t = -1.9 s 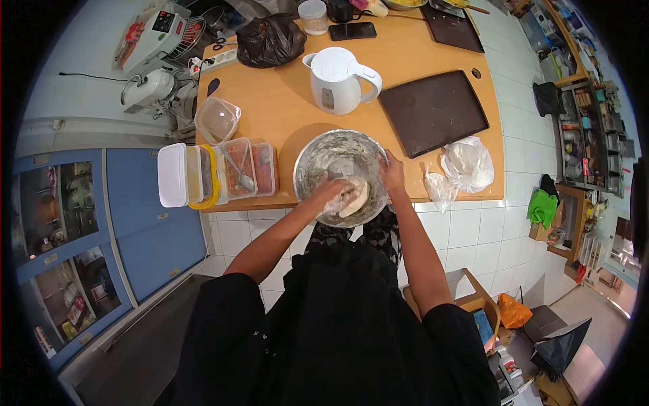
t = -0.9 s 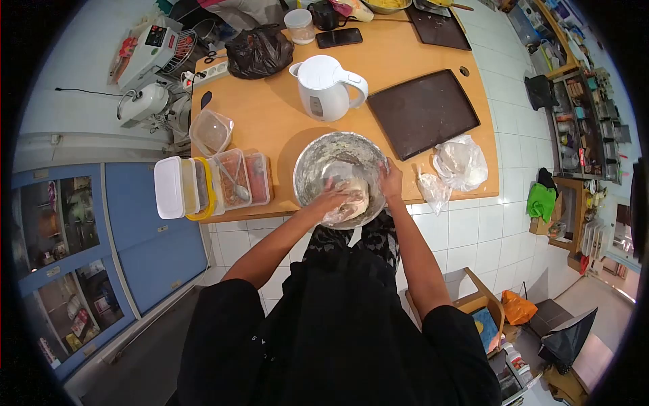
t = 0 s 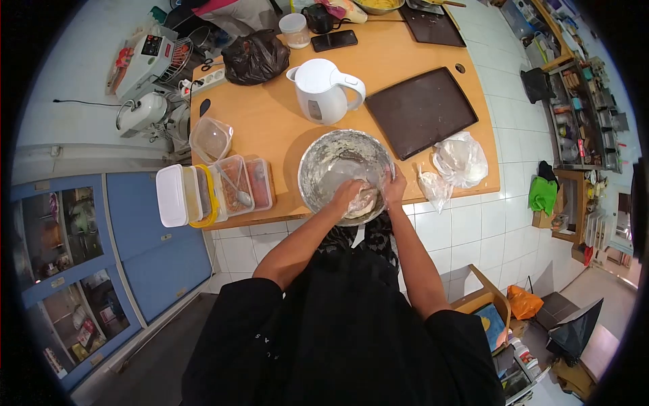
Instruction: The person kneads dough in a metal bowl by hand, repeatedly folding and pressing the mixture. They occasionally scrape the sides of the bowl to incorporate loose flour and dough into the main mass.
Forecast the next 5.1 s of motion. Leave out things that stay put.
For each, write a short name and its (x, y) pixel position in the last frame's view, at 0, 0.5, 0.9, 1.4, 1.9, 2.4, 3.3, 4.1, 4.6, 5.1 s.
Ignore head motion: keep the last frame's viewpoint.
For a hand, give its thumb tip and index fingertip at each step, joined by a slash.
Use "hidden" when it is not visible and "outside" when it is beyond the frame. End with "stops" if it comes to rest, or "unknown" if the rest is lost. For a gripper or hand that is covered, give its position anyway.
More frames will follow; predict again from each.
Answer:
metal mixing bowl: (346, 177) (342, 177) (335, 176) (337, 174) stops
lump of dough: (361, 200) (349, 200) (351, 195) (347, 187) (339, 187) (340, 187) (347, 192) (340, 188) (345, 185) (343, 183)
left hand: (365, 196)/(368, 188) (345, 205)/(342, 197) (354, 187)/(356, 177) (350, 160)/(349, 159) (359, 169)/(353, 166) (340, 210)/(346, 196) (350, 172)/(342, 173) (356, 186)/(360, 179) (356, 164)/(355, 164) (360, 153)/(357, 154)

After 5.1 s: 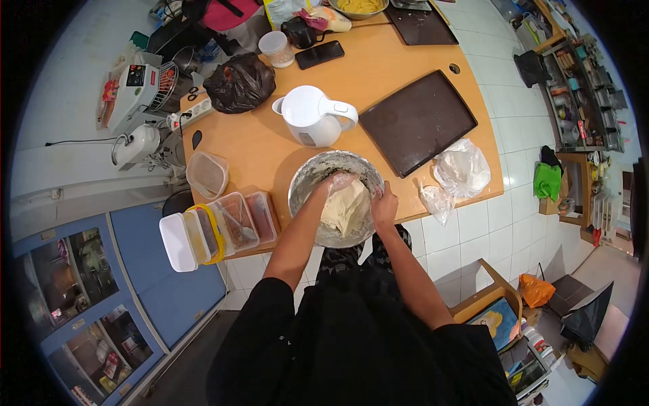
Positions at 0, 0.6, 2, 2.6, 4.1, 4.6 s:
lump of dough: (345, 207) (336, 211) (339, 219) (336, 211) (339, 201) (332, 219)
left hand: (359, 176)/(355, 175) (346, 223)/(347, 217) (346, 210)/(339, 206) (349, 208)/(351, 202) (342, 169)/(351, 175) (345, 238)/(345, 223)

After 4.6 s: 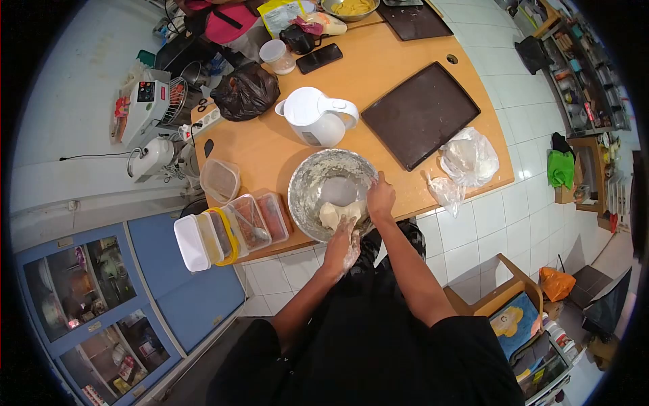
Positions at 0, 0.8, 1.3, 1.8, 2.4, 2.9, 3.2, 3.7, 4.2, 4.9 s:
lump of dough: (340, 214) (337, 213) (338, 208) (348, 202) (341, 213) (335, 207) (335, 205) (343, 203) stops
left hand: (353, 232)/(353, 217) (359, 217)/(362, 204) (355, 193)/(357, 187) (339, 174)/(339, 174) (349, 234)/(354, 215) (343, 199)/(327, 195) (335, 199)/(318, 191) (329, 195)/(330, 196) (345, 190)/(336, 189) (363, 216)/(336, 197)
right hand: (373, 182)/(378, 177) (374, 183)/(378, 178) (374, 182)/(377, 179) (372, 179)/(376, 177) (378, 180)/(383, 176) (379, 201)/(385, 193) (377, 191)/(383, 172) (369, 168)/(367, 164) (373, 170)/(370, 163) (380, 168)/(379, 165)

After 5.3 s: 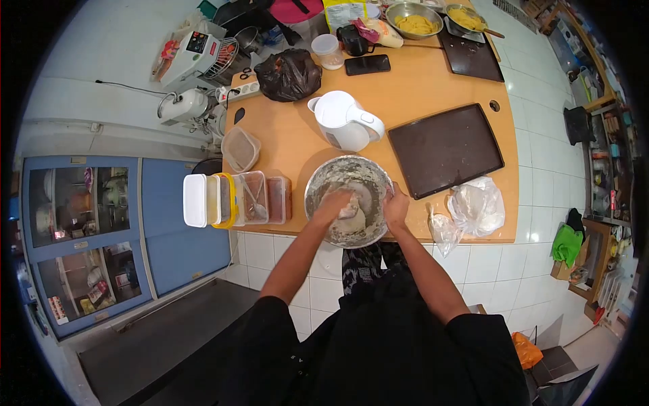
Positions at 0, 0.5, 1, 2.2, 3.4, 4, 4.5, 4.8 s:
lump of dough: (349, 215) (346, 212) (353, 215) (361, 213) stops
left hand: (351, 205)/(353, 192) (357, 213)/(346, 203) (345, 203)/(341, 197) (353, 219)/(350, 219) (338, 205)/(333, 204) (350, 213)/(350, 212) (370, 201)/(363, 188) (354, 193)/(349, 187)

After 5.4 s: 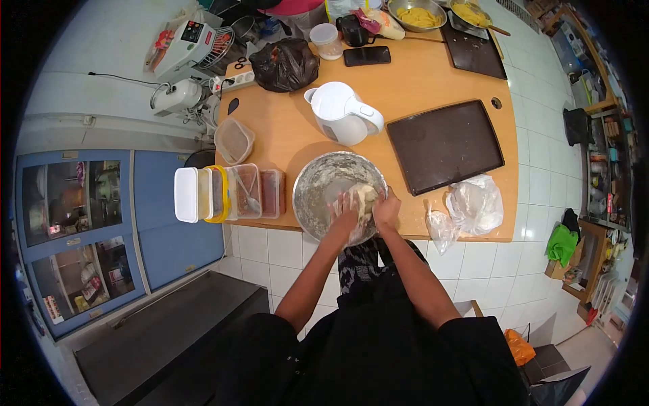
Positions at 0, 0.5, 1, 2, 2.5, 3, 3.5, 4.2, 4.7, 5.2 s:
metal mixing bowl: (340, 199) (348, 204) (346, 202) (346, 195) (343, 200) (344, 200) (344, 199) (349, 189) (340, 204) (341, 203)
left hand: (362, 220)/(356, 194) (354, 202)/(353, 188) (359, 197)/(357, 189) (362, 194)/(362, 183) (354, 193)/(352, 195) (364, 209)/(366, 198) (352, 180)/(349, 180) (369, 195)/(367, 185) (357, 209)/(358, 202) (365, 205)/(365, 192)
right hand: (382, 190)/(382, 189) (388, 194)/(390, 190) (386, 194)/(387, 188) (389, 192)/(391, 189) (384, 192)/(385, 188) (385, 188)/(385, 185) (386, 189)/(386, 187) (390, 183)/(390, 178) (378, 187)/(379, 182) (381, 190)/(382, 187)

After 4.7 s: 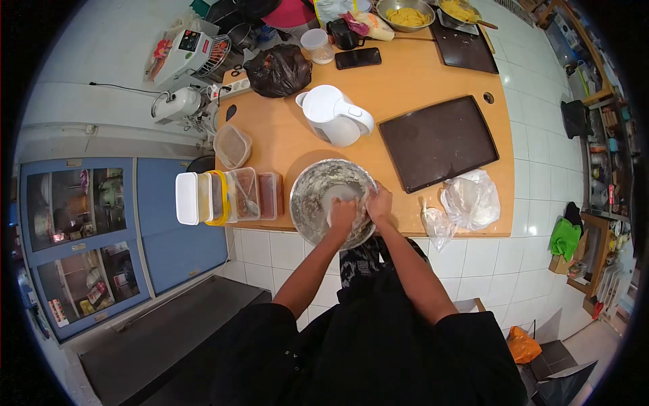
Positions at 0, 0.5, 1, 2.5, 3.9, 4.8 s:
left hand: (352, 208)/(353, 201) (360, 204)/(360, 192) (340, 178)/(337, 179) (361, 209)/(363, 206) (340, 191)/(342, 186) (355, 241)/(351, 216)

